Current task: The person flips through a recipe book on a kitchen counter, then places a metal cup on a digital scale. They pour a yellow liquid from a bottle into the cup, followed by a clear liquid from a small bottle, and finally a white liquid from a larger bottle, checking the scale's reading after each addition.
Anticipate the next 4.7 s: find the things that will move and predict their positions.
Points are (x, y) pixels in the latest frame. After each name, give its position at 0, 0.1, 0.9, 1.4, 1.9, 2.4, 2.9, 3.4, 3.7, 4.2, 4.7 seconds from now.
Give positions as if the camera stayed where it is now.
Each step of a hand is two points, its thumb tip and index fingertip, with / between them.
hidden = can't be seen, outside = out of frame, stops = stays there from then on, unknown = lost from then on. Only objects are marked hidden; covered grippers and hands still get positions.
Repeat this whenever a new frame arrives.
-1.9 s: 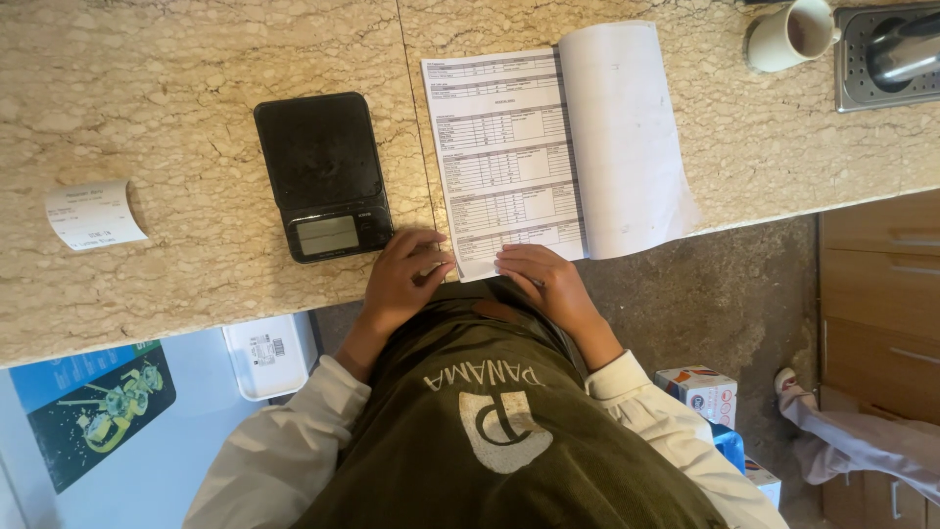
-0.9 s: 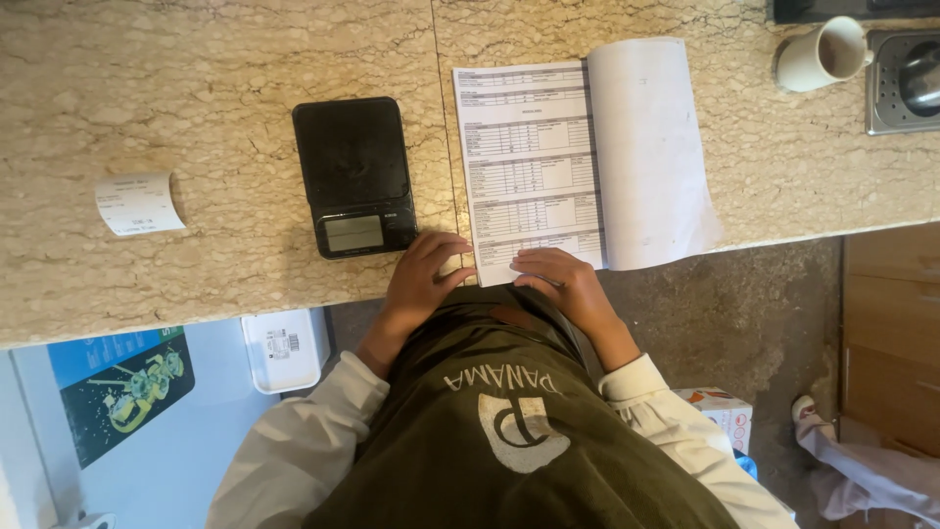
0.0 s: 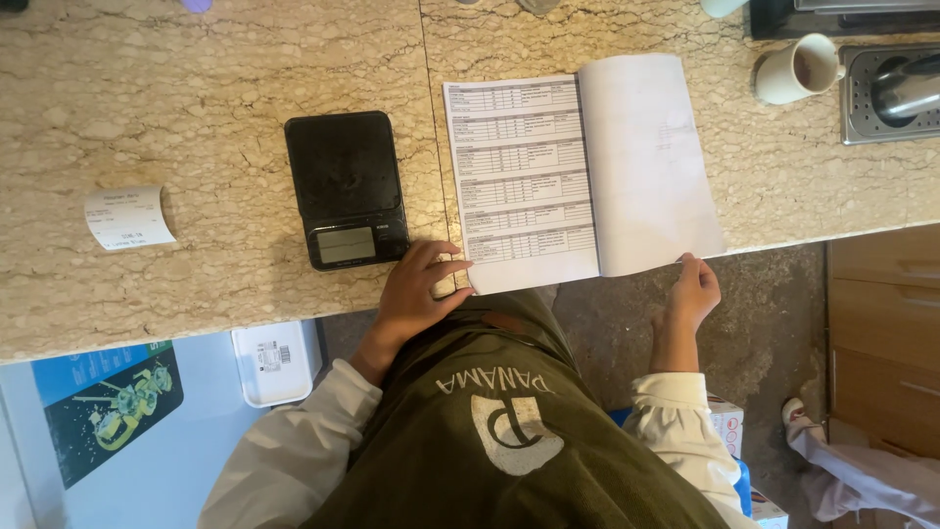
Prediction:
right hand: (686, 260)/(685, 268) (688, 259)/(689, 264) (696, 255)/(699, 258) (518, 296)/(523, 273) (518, 288)/(519, 269) (516, 291)/(517, 272) (517, 290)/(516, 276) (520, 289)/(517, 275) (523, 287)/(518, 278) (527, 286)/(521, 280) (529, 284)/(528, 278)

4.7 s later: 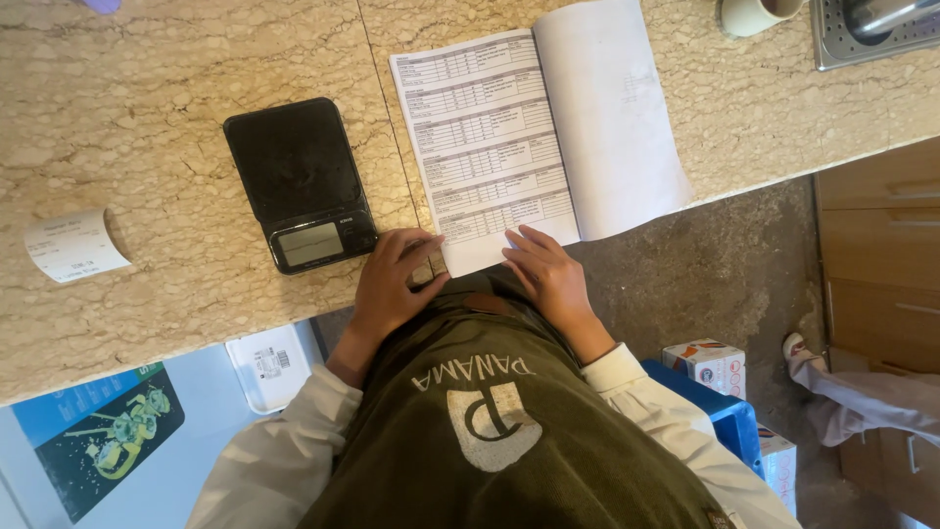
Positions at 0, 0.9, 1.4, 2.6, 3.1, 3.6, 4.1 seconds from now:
left hand: (449, 276)/(443, 239) (460, 232)/(452, 213) (450, 238)/(437, 200) (435, 234)/(428, 204) stops
right hand: (507, 261)/(506, 255) (510, 258)/(507, 250) (618, 219)/(634, 234) (609, 232)/(622, 216) stops

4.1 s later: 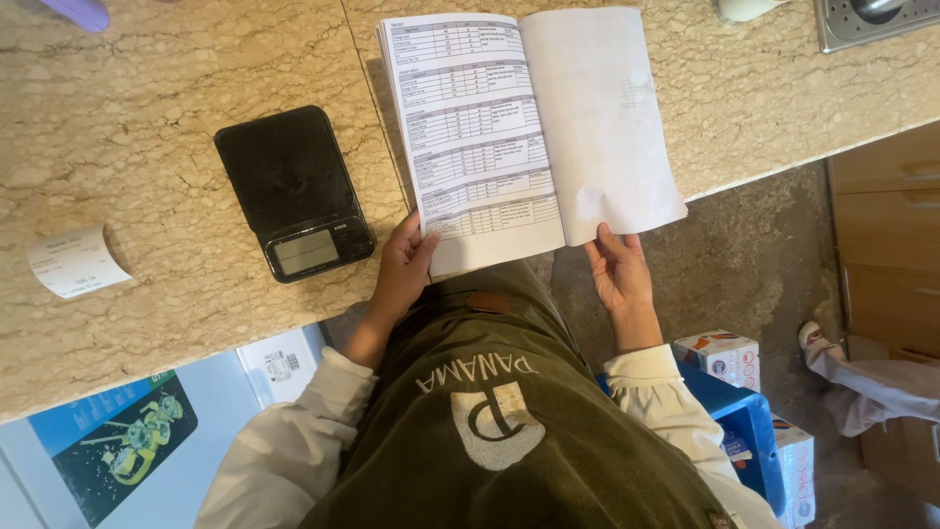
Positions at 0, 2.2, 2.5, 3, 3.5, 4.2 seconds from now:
metal shaker cup: hidden hidden (551, 158) (217, 175) (253, 177) (258, 168)
left hand: (428, 237)/(419, 204) (414, 338)/(391, 334) (526, 253)/(446, 162) (293, 188)/(154, 144) (328, 239)/(157, 165) (283, 271)/(227, 291)

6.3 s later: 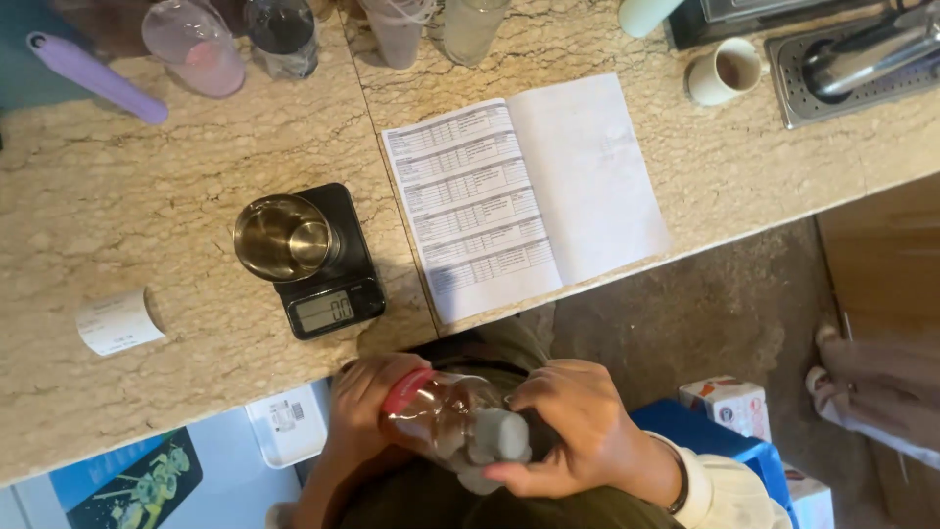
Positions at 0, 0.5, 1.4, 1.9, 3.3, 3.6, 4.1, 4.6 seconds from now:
yellow syrup bottle with pink label: (423, 411) (348, 438) (324, 430) (299, 444) (200, 371) (188, 349) stops
small silver bottle cap: (502, 436) (444, 453) (414, 434) (381, 448) hidden hidden hidden hidden
left hand: (443, 432)/(421, 364) (368, 411)/(379, 395) (358, 418)/(361, 382) (340, 457)/(351, 392) (243, 412)/(214, 358) (230, 404)/(185, 354) (221, 402)/(174, 355) (226, 395)/(179, 347)
right hand: (490, 476)/(520, 414) (413, 457)/(468, 446) (387, 437)/(422, 423) (402, 473)/(355, 461) (644, 302)/(612, 320) (619, 304)/(595, 321) (620, 306)/(601, 324) (616, 308)/(603, 327)

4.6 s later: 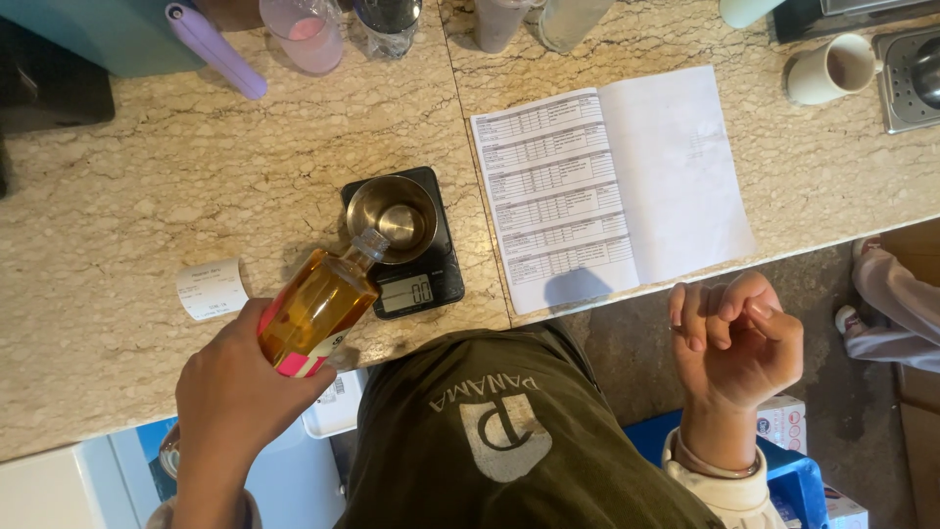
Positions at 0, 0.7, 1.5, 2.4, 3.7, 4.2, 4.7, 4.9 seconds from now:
yellow syrup bottle with pink label: (313, 314) (312, 310) (307, 308) (312, 310) (313, 309) (312, 304) (385, 356) (429, 393)
small silver bottle cap: hidden hidden hidden hidden hidden (701, 298) (633, 316) (558, 390)
left hand: (334, 367)/(287, 317) (336, 361)/(285, 314) (326, 363)/(281, 309) (335, 369)/(288, 310) (334, 367)/(287, 308) (352, 357)/(295, 299) (406, 397)/(377, 313) (434, 411)/(428, 350)
right hand: (751, 310)/(735, 328) (752, 309)/(731, 325) (750, 308)/(729, 322) (749, 313)/(729, 328) (752, 314)/(730, 328) (714, 327)/(738, 297) (635, 340)/(630, 297) (546, 422)/(557, 375)

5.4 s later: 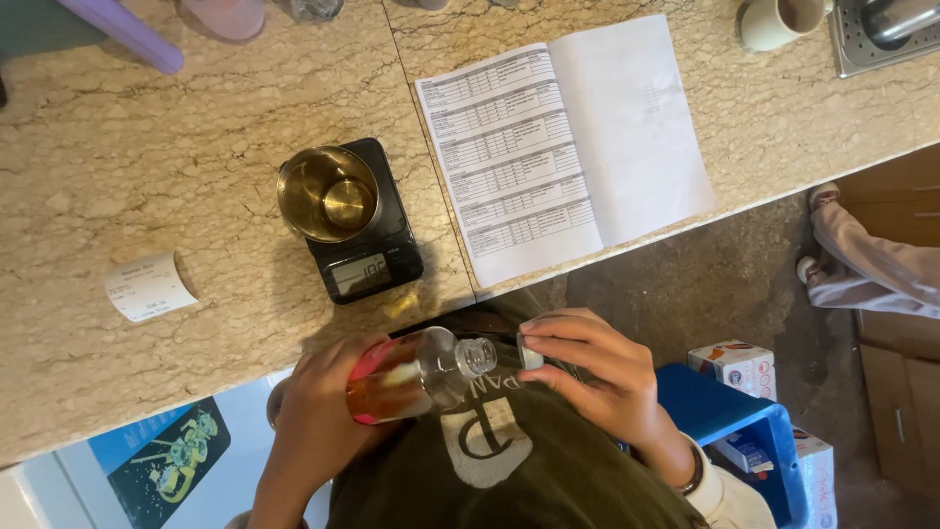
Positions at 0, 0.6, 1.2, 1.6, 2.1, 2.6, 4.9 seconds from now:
yellow syrup bottle with pink label: (391, 381) (399, 392) (410, 393) (414, 393) (420, 387) (458, 364) outside
small silver bottle cap: (530, 353) (493, 376) (512, 386) (517, 382) (524, 380) (586, 344) hidden
left hand: (399, 405)/(386, 343) (383, 419)/(404, 349) (399, 411)/(417, 353) (398, 418)/(420, 353) (411, 421)/(428, 345) (463, 394)/(472, 324) (544, 290)/(510, 261)
right hand: (522, 381)/(528, 343) (532, 399)/(491, 391) (524, 408)/(501, 373) (508, 403)/(519, 366) (511, 394)/(541, 374) (578, 347)/(607, 349) unknown

